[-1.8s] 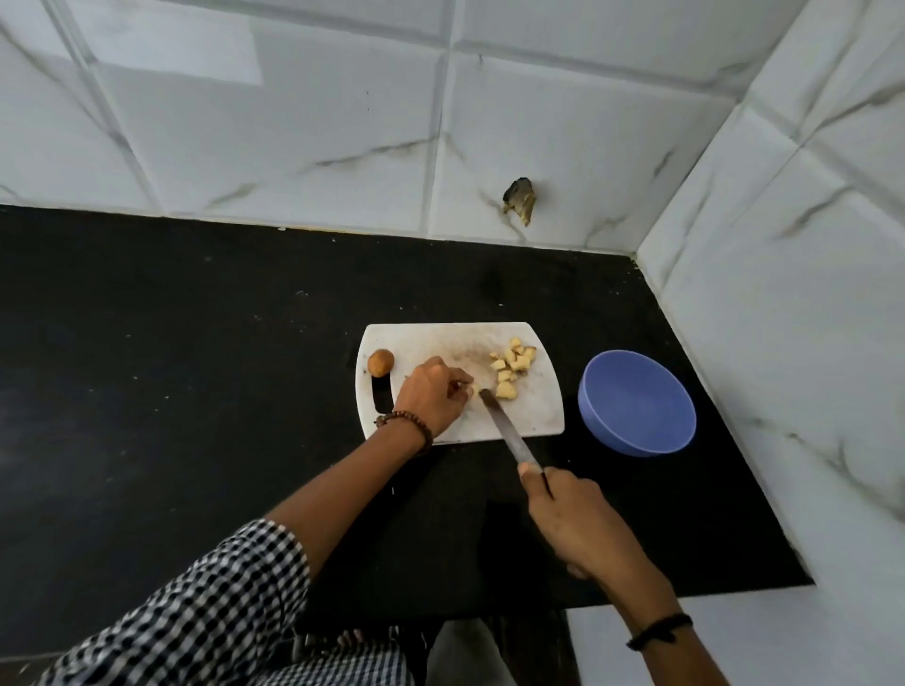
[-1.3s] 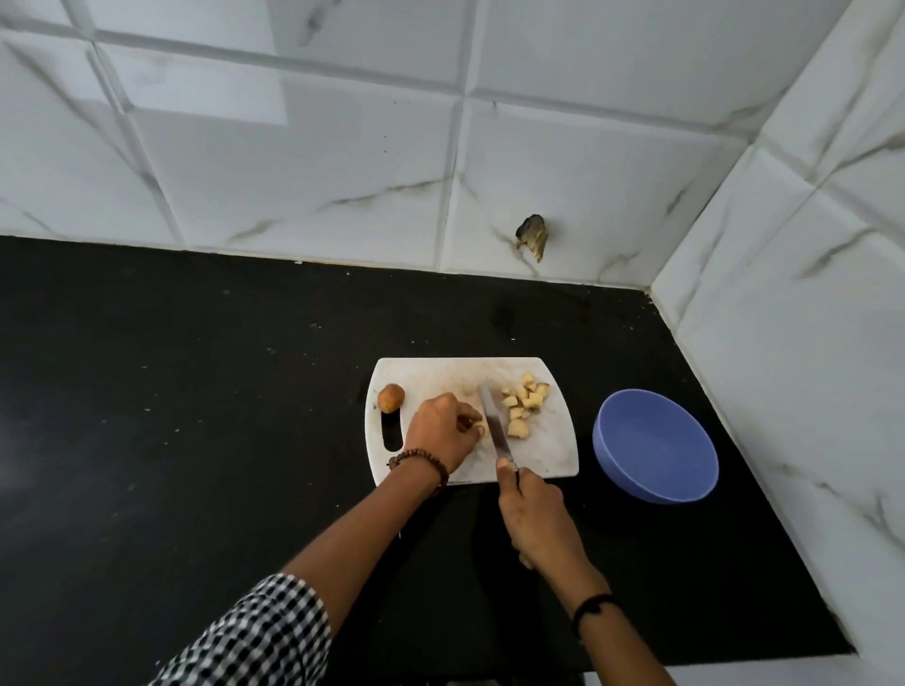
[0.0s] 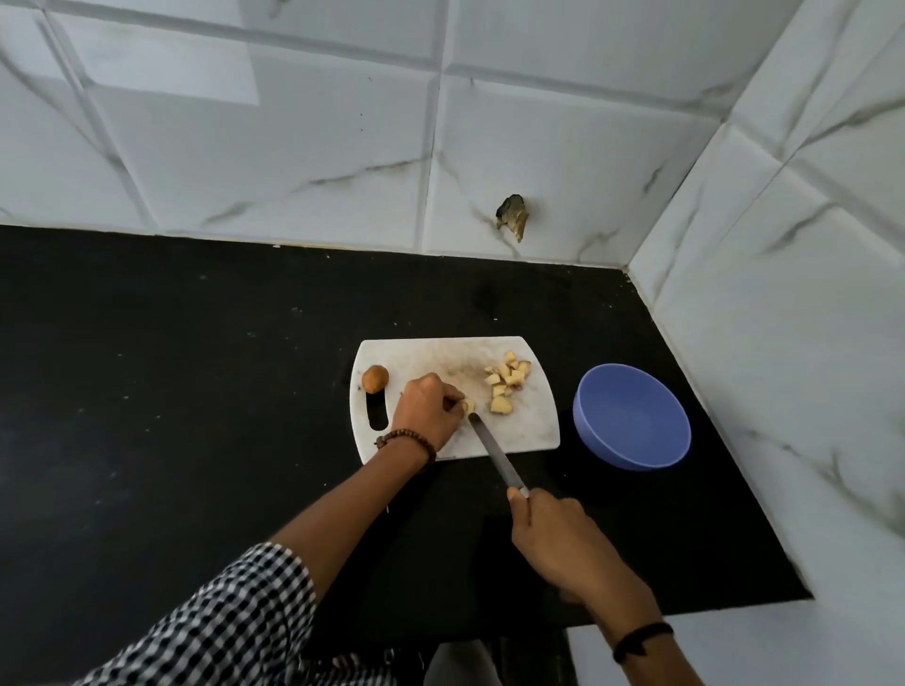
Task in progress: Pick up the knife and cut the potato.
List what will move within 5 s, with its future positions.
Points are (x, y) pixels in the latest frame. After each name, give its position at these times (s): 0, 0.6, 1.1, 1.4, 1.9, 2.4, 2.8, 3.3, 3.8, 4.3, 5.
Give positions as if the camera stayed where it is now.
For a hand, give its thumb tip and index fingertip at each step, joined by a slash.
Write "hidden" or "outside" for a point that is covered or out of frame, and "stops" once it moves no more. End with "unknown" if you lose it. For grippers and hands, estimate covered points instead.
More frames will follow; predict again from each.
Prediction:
kitchen knife with black handle: (506, 470) (489, 420) (472, 418) (467, 418) (478, 442) (508, 456) (502, 386) (509, 348) (510, 337) (456, 341) (492, 366)
pale cut potato piece: (467, 406) (460, 410) (459, 410) (458, 409) (458, 409) (457, 412) (454, 408) (420, 391) (420, 391) (428, 390) (451, 412)
left hand: (461, 399)/(459, 392) (449, 409)/(458, 397) (452, 402)/(455, 396) (452, 403)/(455, 400) (454, 402)/(456, 398) (453, 404)/(454, 403) (459, 409)/(456, 390) (475, 395)/(486, 388) (476, 384)/(487, 369) (428, 392)/(430, 373) (449, 422)/(453, 393)
right hand: (510, 482)/(513, 517) (489, 431)/(489, 469) (470, 429)/(472, 458) (464, 430)/(472, 448) (476, 465)/(484, 477) (516, 462)/(523, 493) (480, 426)/(497, 420) (491, 399)/(520, 362) (493, 383)/(515, 354) (444, 388)/(455, 366) (469, 413)/(478, 393)

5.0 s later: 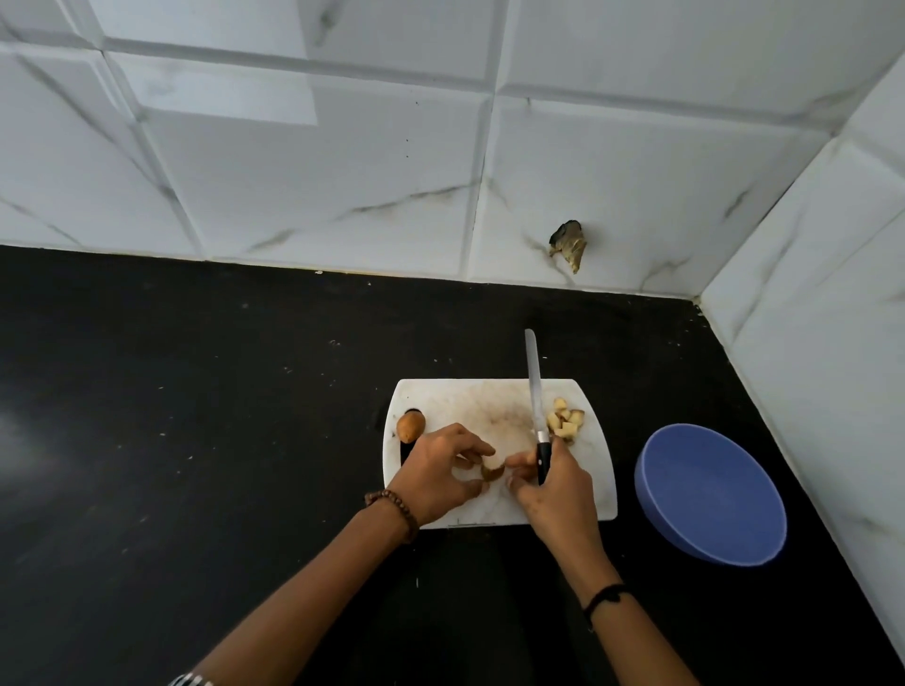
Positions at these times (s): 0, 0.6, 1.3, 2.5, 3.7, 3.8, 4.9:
kitchen knife with black handle: (539, 417) (520, 440) (506, 463) (524, 510) (553, 470) (546, 470) (529, 468)
pale cut potato piece: (491, 468) (496, 449) (494, 451) (497, 447) (515, 458) stops
left hand: (489, 482)/(494, 448) (492, 452)/(495, 439) (492, 445)/(495, 435) (491, 448)/(490, 439) (518, 461)/(513, 443) (515, 457)/(514, 440) (520, 447)/(518, 438)
right hand: (511, 471)/(522, 446) (509, 452)/(505, 481) (507, 475)/(503, 503) (522, 528)/(528, 551) (556, 482)/(553, 523) (550, 480)/(545, 524) (526, 479)/(530, 499)

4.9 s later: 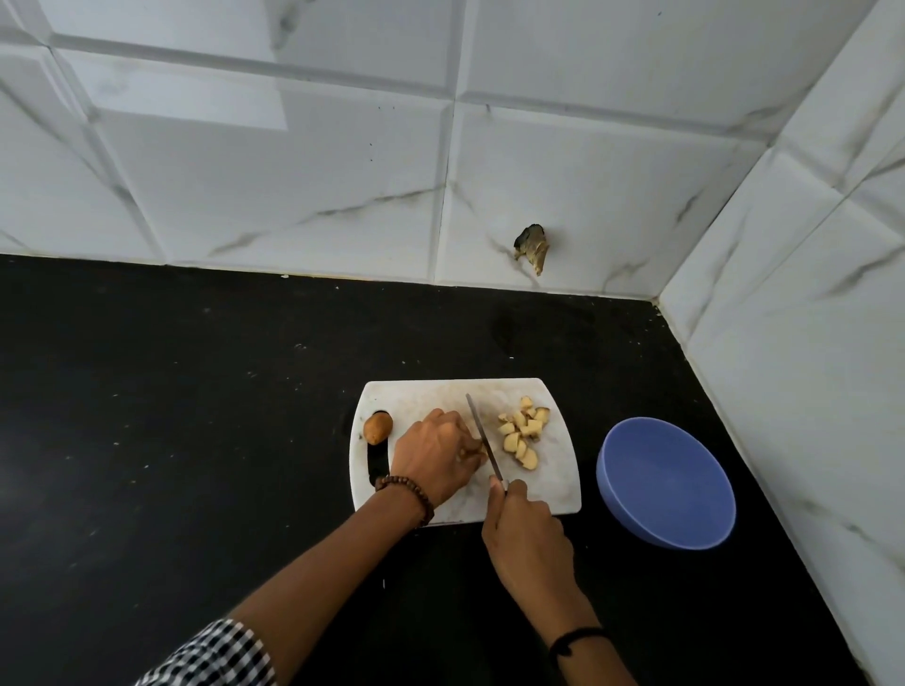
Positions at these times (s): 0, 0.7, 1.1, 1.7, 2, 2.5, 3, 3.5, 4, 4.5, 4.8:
kitchen knife with black handle: (495, 464) (516, 504) (532, 520) (509, 473) (518, 479) (494, 449) (500, 443) (449, 427) (466, 439) (464, 454) (458, 441)
small brown potato: (378, 427) (378, 427) (378, 427) (378, 427) (378, 427) (378, 427) (378, 427) (405, 436) (432, 446) (439, 442) (435, 434)
left hand: (486, 444)/(484, 436) (481, 445)/(482, 432) (483, 447)/(483, 436) (473, 450)/(470, 427) (461, 451)/(460, 436) (468, 440)/(476, 429) (470, 437)/(479, 419) (390, 421)/(384, 404) (437, 456)/(438, 414) (444, 457)/(437, 424) (442, 445)/(439, 423)
right hand: (492, 474)/(496, 495) (517, 517)/(518, 558) (539, 529)/(540, 563) (513, 487)/(511, 531) (519, 492)/(516, 531) (495, 463)/(486, 506) (497, 451)/(488, 482) (440, 429)/(441, 465) (462, 447)/(459, 484) (462, 466)/(461, 500) (459, 457)/(461, 483)

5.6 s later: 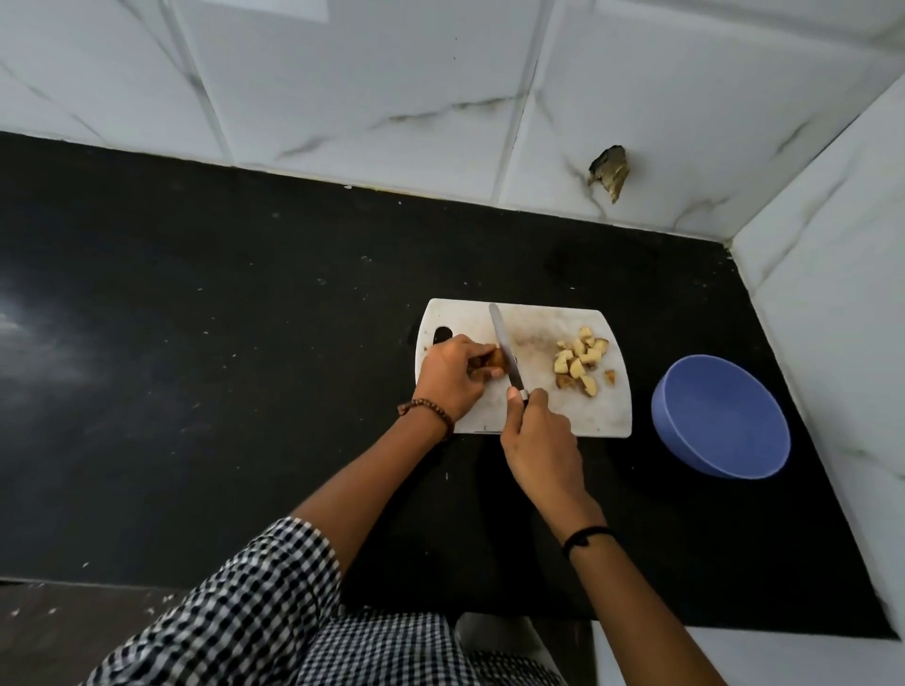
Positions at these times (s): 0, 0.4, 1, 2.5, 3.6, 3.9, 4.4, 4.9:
kitchen knife with black handle: (515, 375) (509, 366) (505, 356) (533, 432) (504, 300) (486, 294) (540, 339) (549, 378)
small brown potato: (495, 361) (498, 356) (500, 354) (500, 363) (476, 355) (475, 355) (522, 374) (527, 375)
brown potato half: hidden hidden hidden hidden (502, 326) (481, 325) stops
left hand: (497, 365)/(499, 356) (489, 358)/(495, 348) (484, 355)/(493, 353) (492, 358)/(494, 340) (486, 357)/(482, 349) (486, 357)/(481, 350) (532, 371)/(530, 363) (529, 379)/(532, 365)
right hand: (509, 384)/(515, 407) (503, 381)/(512, 395) (506, 387)/(514, 378) (538, 459)/(542, 462) (492, 326)/(513, 317) (472, 318)/(495, 322) (541, 356)/(535, 378) (547, 393)/(543, 418)

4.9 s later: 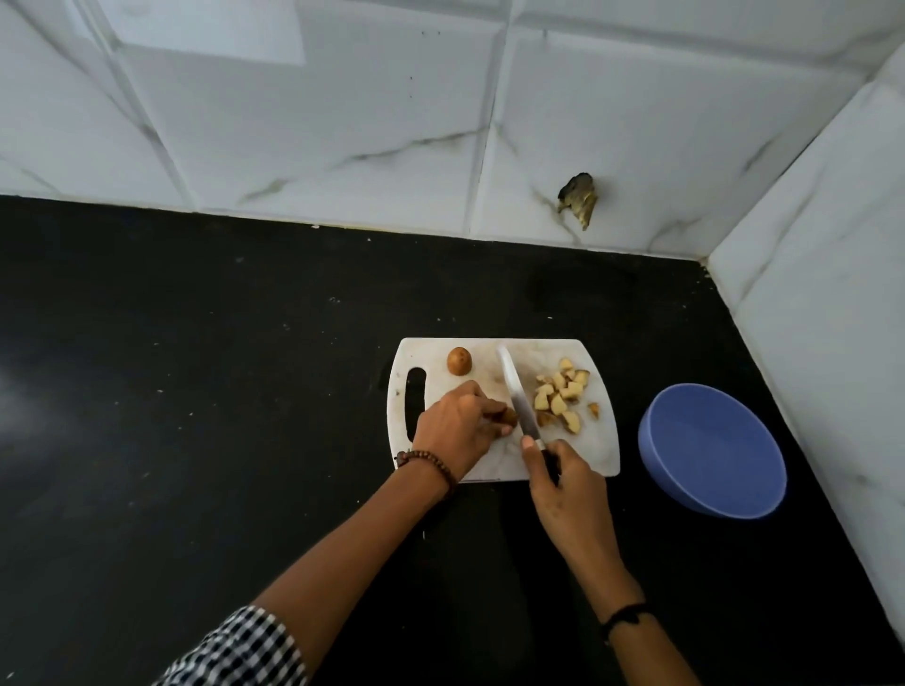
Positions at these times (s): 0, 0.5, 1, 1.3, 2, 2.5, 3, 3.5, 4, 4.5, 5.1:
kitchen knife with black handle: (527, 420) (529, 420) (520, 421) (520, 422) (525, 450) (545, 485) (573, 487) (556, 403) (531, 360) (511, 334) (542, 400)
small potato wedge: hidden hidden hidden hidden hidden hidden hidden hidden (516, 408) (494, 373) (490, 374)
left hand: (508, 421)/(511, 405) (509, 411)/(493, 406) (503, 411)/(487, 405) (500, 410)/(487, 405) (506, 412)/(492, 405) (505, 413)/(498, 406) (515, 418)/(517, 397) (510, 412)/(509, 392) (485, 410)/(502, 403) (484, 412)/(494, 392) (515, 405)/(520, 396)
right hand: (526, 437)/(524, 463) (524, 434)/(526, 450) (512, 447)/(524, 447) (509, 446)/(522, 447) (522, 477)/(532, 480) (545, 508)/(554, 519) (567, 503)/(571, 539) (533, 435)/(547, 430) (513, 400)/(538, 379) (487, 367)/(512, 349) (535, 412)/(532, 425)

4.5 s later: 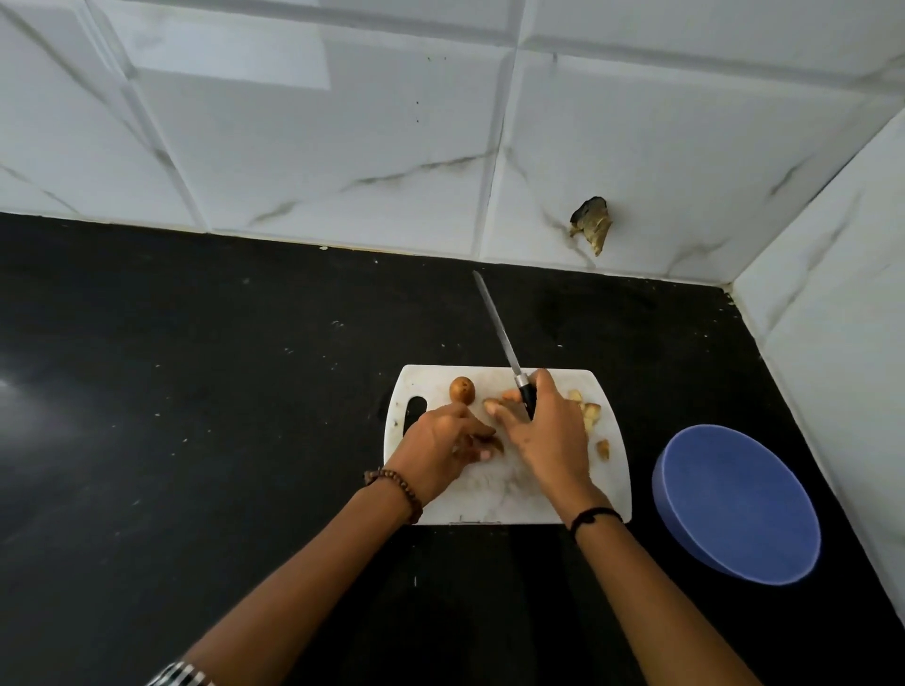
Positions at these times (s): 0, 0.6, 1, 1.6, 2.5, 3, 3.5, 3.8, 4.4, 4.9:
kitchen knife with black handle: (515, 365) (546, 438) (538, 463) (536, 466) (527, 459) (538, 502) (546, 517) (555, 541) (573, 482) (532, 467)
small brown potato: (493, 446) (518, 440) stops
left hand: (484, 447)/(496, 426) (517, 441)/(523, 430) (517, 449)/(523, 436) (517, 444)/(519, 435) (517, 441)/(514, 433) (516, 443)/(515, 433) (515, 441)/(518, 424) (517, 444)/(514, 429) (524, 440)/(516, 432) (518, 437)/(504, 426)
right hand: (488, 399)/(516, 380) (537, 451)/(534, 464) (542, 476)/(534, 507) (538, 481)/(532, 509) (518, 468)/(520, 487) (530, 526)/(536, 541) (546, 542)/(553, 566) (556, 566)/(561, 595) (578, 499)/(572, 542) (535, 475)/(521, 515)

